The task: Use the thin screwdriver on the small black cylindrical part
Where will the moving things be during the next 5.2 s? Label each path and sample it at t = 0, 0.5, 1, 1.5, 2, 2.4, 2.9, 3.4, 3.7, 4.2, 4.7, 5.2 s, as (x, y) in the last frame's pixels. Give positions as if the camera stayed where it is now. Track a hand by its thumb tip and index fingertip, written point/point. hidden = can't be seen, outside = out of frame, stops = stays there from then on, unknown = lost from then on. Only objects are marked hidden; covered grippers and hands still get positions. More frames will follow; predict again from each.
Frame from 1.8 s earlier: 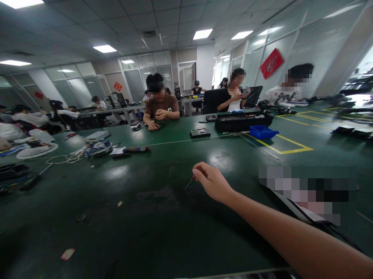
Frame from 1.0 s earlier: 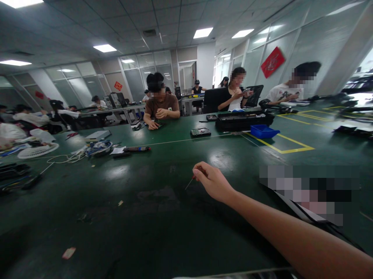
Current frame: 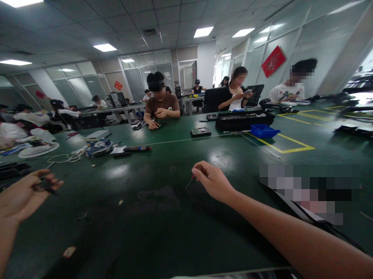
thin red-handled screwdriver: (193, 177) (197, 164) (196, 172) (195, 174) (196, 174) (196, 175) (199, 168) (197, 170) (194, 174) (195, 175) (196, 176) (199, 169)
small black cylinder with silver rim: (45, 185) (175, 173) (180, 180) (179, 180) (179, 181) (180, 182) (177, 178) (178, 177) (178, 179) (178, 181) (178, 181) (178, 177)
left hand: (40, 179)/(52, 173) (175, 174)/(181, 167) (185, 186)/(187, 175) (185, 185)/(186, 173) (185, 186)/(187, 175) (185, 186)/(187, 175) (181, 182)/(184, 171) (182, 182)/(184, 171) (182, 184)/(184, 172) (183, 186)/(185, 175) (182, 186)/(185, 174) (181, 181)/(184, 170)
right hand: (193, 170)/(193, 172) (202, 162)/(200, 161) (200, 167)/(197, 167) (195, 173)/(198, 173) (198, 169)/(196, 172) (199, 170)/(192, 168) (206, 158)/(202, 164) (201, 163)/(198, 167) (195, 170)/(198, 173) (196, 168)/(196, 176) (197, 170)/(192, 170) (205, 158)/(202, 165)

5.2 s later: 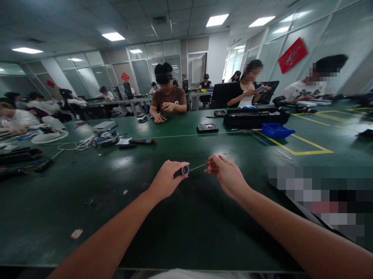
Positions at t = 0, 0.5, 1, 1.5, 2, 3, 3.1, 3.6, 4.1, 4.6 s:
thin red-handled screwdriver: (205, 164) (203, 165) (199, 171) (198, 172) (198, 173) (198, 173) (198, 172) (197, 172) (204, 165) (200, 167)
right hand: (212, 153)/(208, 161) (207, 159)/(204, 163) (201, 165)/(206, 174) (200, 171)/(195, 166) (198, 175)/(192, 167) (199, 172)/(196, 167) (200, 173)/(200, 170) (200, 171)/(199, 167) (210, 155)/(207, 161) (203, 162)/(202, 166)

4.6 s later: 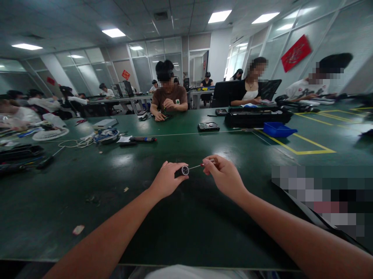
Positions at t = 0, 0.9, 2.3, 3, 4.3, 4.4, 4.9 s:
right hand: (204, 160)/(203, 164) (203, 165)/(199, 164) (207, 158)/(204, 161) (207, 158)/(204, 161) (204, 162)/(201, 165) (204, 163)/(200, 160) (204, 163)/(201, 156)

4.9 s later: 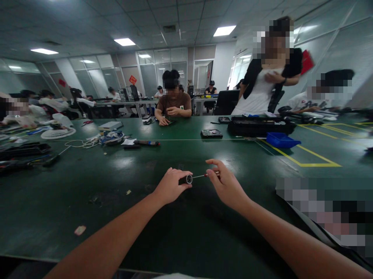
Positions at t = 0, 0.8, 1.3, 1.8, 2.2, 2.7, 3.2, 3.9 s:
thin red-handled screwdriver: (205, 175) (205, 176) (210, 171) (210, 169) stops
small black cylinder with silver rim: (186, 180) (186, 180) (185, 179) (183, 172) (190, 184) (193, 186) (181, 172) hidden
tiny round metal insert: hidden hidden (189, 180) (197, 187) hidden hidden hidden hidden
left hand: (191, 186)/(193, 175) (191, 186)/(193, 175) (188, 183)/(191, 174) (187, 176)/(188, 168) (199, 187)/(195, 184) (200, 189)/(197, 186) (188, 172)/(186, 173) (127, 151)/(127, 152)
right hand: (208, 170)/(205, 162) (209, 171)/(207, 168) (217, 161)/(214, 167) (216, 162)/(213, 167) (220, 160)/(217, 165) (219, 160)/(216, 165) stops

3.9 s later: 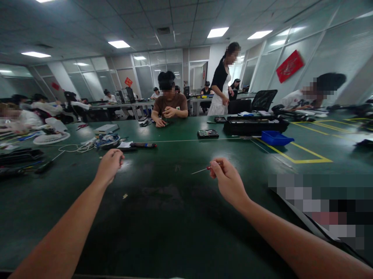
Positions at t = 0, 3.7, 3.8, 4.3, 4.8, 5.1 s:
left hand: (122, 155)/(123, 155) (80, 169)/(81, 165) stops

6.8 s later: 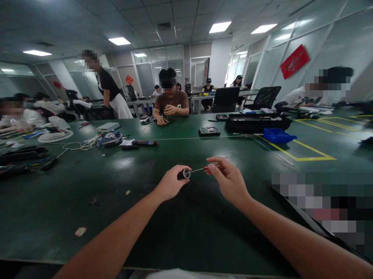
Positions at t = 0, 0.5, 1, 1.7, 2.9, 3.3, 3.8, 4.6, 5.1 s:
right hand: (209, 165)/(206, 162) (209, 164)/(207, 165) (204, 165)/(211, 174) (209, 164)/(204, 163) (207, 165)/(202, 167) (206, 165)/(202, 169) (206, 165)/(201, 170) (203, 169)/(200, 166) (204, 168)/(200, 168)

